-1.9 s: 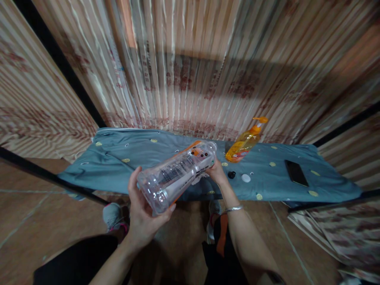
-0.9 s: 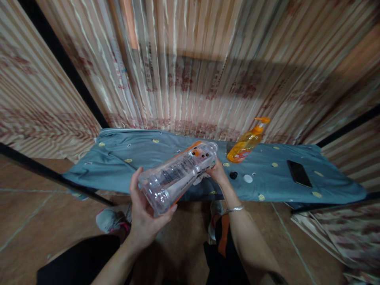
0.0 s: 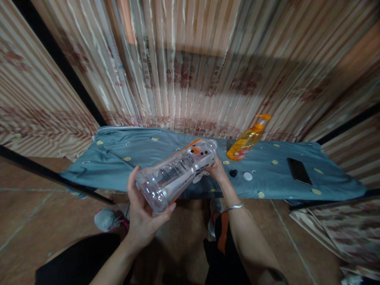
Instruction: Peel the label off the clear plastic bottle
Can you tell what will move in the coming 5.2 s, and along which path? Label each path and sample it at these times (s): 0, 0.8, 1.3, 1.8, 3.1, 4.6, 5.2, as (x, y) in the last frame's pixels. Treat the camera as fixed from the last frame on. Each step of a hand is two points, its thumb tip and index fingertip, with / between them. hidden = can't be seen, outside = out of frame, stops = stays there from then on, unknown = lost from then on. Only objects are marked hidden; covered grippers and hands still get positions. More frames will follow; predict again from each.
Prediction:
left hand: (175, 200)/(139, 166) (177, 202)/(141, 166) (177, 201)/(141, 166) (177, 202)/(141, 168) (178, 198)/(140, 166) (174, 193)/(140, 159) (169, 192)/(136, 161)

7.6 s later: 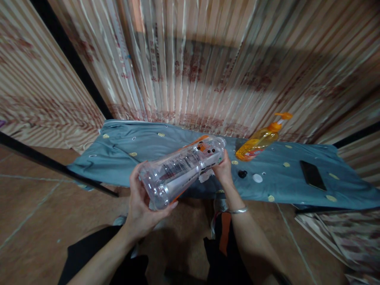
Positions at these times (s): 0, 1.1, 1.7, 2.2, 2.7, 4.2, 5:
left hand: (175, 200)/(146, 164) (175, 201)/(146, 166) (173, 201)/(145, 165) (173, 199)/(145, 164) (175, 199)/(145, 164) (174, 201)/(140, 159) (175, 201)/(143, 160)

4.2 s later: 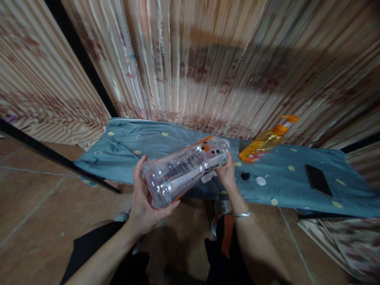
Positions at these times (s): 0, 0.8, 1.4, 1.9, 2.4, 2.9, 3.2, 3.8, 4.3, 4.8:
clear plastic bottle with orange and white label: (185, 169) (186, 170) (186, 169) (186, 170) (187, 170) (188, 169) (191, 166) (189, 167) (189, 165) (191, 162)
left hand: (178, 200)/(145, 157) (178, 199)/(148, 158) (180, 200)/(149, 158) (180, 201)/(149, 158) (182, 202)/(150, 159) (183, 201)/(154, 159) (184, 201)/(154, 157) (186, 199)/(156, 158) (184, 191)/(157, 150) (184, 186)/(158, 145)

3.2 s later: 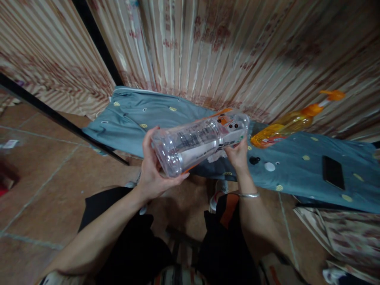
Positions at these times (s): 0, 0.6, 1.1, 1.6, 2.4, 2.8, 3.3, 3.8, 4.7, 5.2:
left hand: (190, 173)/(160, 126) (192, 172)/(162, 127) (191, 165)/(164, 119) (191, 160)/(165, 112) (188, 162)/(164, 118) (186, 160)/(164, 117) (187, 161)/(157, 113) (190, 164)/(164, 117) (189, 165)/(169, 123) (189, 165)/(172, 121)

